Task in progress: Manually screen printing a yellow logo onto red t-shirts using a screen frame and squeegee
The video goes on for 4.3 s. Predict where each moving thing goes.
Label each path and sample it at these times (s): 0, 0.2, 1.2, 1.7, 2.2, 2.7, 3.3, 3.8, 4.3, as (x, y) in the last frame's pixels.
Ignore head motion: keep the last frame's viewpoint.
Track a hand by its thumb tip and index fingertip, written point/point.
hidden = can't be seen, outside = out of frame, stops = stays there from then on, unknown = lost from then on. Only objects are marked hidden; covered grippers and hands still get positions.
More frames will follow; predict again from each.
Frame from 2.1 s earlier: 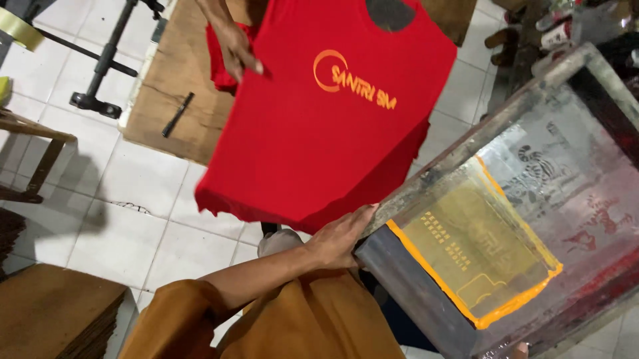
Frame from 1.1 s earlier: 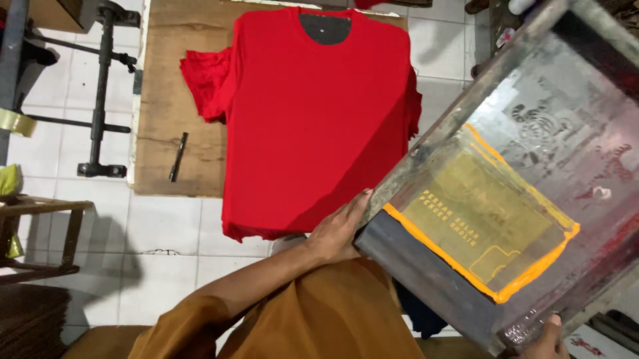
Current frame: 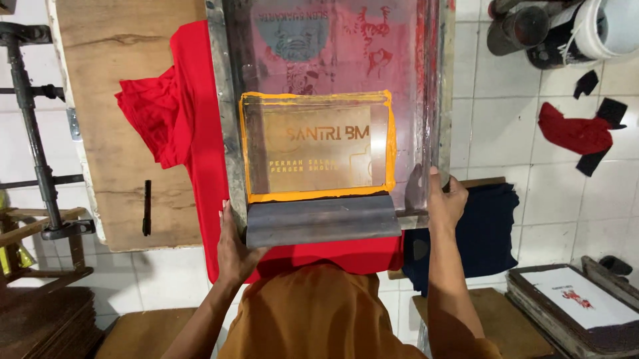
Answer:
screen printing frame: (329, 90) (328, 90) (335, 94) (332, 97) (333, 99) (335, 97) (332, 96) stops
right hand: (434, 166)/(428, 180) (434, 170)/(432, 176) (433, 171)/(429, 178) (433, 176)/(429, 180) (434, 172)/(429, 177) (433, 171)/(431, 188) (434, 168)/(432, 171) (434, 169)/(428, 175) (317, 245)/(309, 226)

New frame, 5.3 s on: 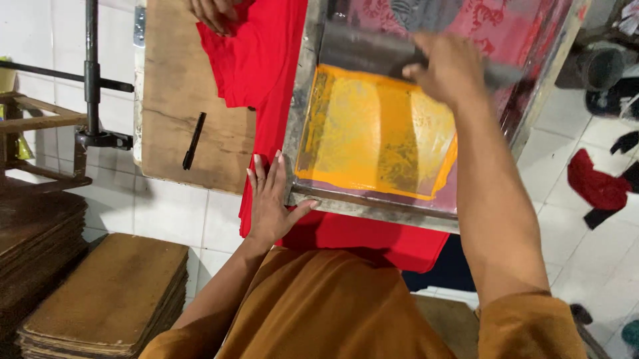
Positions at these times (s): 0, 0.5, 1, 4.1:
screen printing frame: (424, 75) (427, 74) (427, 72) outside
dark gray squeegee: (424, 58) (422, 82) (402, 142) outside
left hand: (316, 202)/(281, 156) (317, 208)/(283, 157) (319, 207)/(284, 156) (409, 317)/(441, 279)
right hand: (405, 71)/(417, 52) (414, 92)/(408, 72) (392, 156)/(386, 136) unknown

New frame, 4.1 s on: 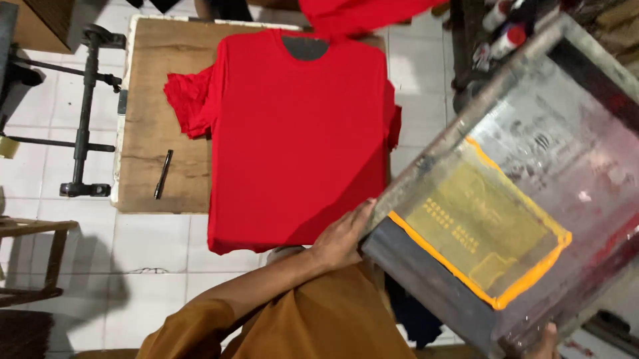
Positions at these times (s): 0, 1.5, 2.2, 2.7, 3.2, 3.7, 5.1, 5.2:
screen printing frame: (534, 194) (319, 87) (319, 88) (323, 99) (324, 95) stops
dark gray squeegee: (427, 282) (308, 180) (308, 178) (312, 191) (312, 190) (308, 190) (312, 182) (312, 181)
left hand: (369, 261)/(373, 205) (264, 198)/(233, 161) (261, 197)/(230, 161) (261, 198)/(232, 160) (260, 200)/(230, 160) (262, 201)/(231, 164) (267, 194)/(233, 156) (266, 196)/(233, 157)

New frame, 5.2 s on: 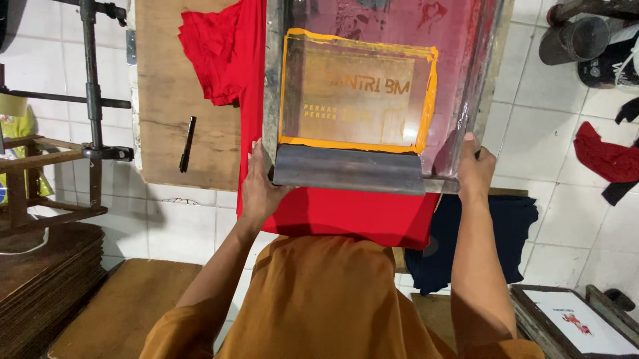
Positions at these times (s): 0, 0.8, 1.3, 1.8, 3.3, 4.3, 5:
screen printing frame: (379, 50) (379, 49) (376, 45) (384, 47) (376, 45) (520, 151) outside
dark gray squeegee: (349, 169) (367, 137) (368, 86) (363, 99) (344, 166) (409, 268) outside
left hand: (295, 186)/(258, 137) (302, 182)/(260, 138) (300, 178)/(260, 138) (302, 182)/(261, 138) (298, 190)/(261, 136) (341, 251)/(331, 209) (447, 335)/(471, 297)
right hand: (471, 139)/(461, 153) (353, 147)/(349, 127) (357, 97)/(362, 87) (360, 101)/(349, 87) (371, 174)/(387, 148) (560, 285)/(522, 292) unknown

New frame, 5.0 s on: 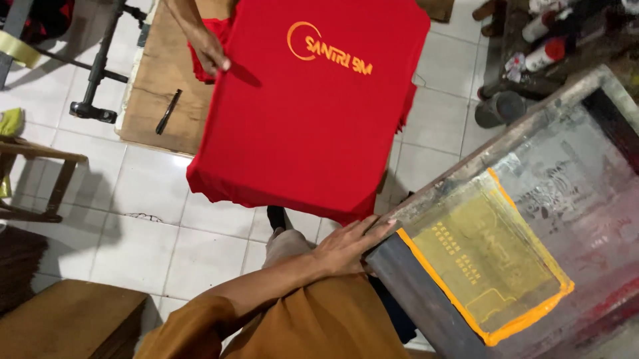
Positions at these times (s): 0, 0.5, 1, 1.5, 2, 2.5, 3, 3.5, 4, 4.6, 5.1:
screen printing frame: (544, 229) (551, 227) (467, 170) (343, 67) (335, 57) (335, 54) (335, 58) (334, 70) (340, 60) (340, 58) (338, 65)
dark gray squeegee: (426, 304) (419, 300) (358, 254) (303, 155) (304, 142) (305, 138) (302, 147) (305, 155) (306, 149) (306, 147) (305, 154)
left hand: (376, 275)/(391, 221) (367, 263)/(388, 212) (306, 218)/(311, 159) (256, 157)/(231, 113) (254, 156)/(231, 112) (253, 153)/(232, 112) (254, 154)/(231, 111) (255, 160)/(231, 122) (256, 155)/(232, 113) stops

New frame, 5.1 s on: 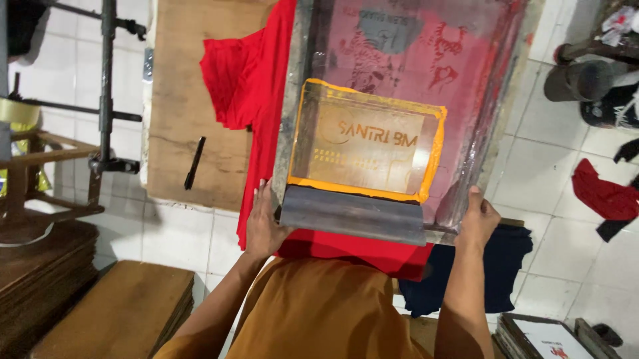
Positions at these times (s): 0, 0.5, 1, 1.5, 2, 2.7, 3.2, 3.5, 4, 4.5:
dark gray squeegee: (352, 214) (353, 213) (354, 213) (354, 212) (354, 211) (353, 213) (375, 183) (378, 139) (383, 150) (370, 190)
left hand: (298, 225)/(271, 179) (297, 225)/(270, 179) (299, 223)/(271, 178) (300, 223)/(272, 179) (299, 221)/(278, 179) (306, 227)/(277, 179) (314, 219)/(269, 173) stops
right hand: (474, 192)/(467, 206) (476, 190)/(467, 208) (478, 189)/(469, 208) (479, 187)/(470, 207) (477, 187)/(466, 204) (352, 229)/(371, 201) (366, 194)/(364, 178) (371, 148)/(374, 135) (375, 152)/(370, 144) (363, 194)/(356, 179)

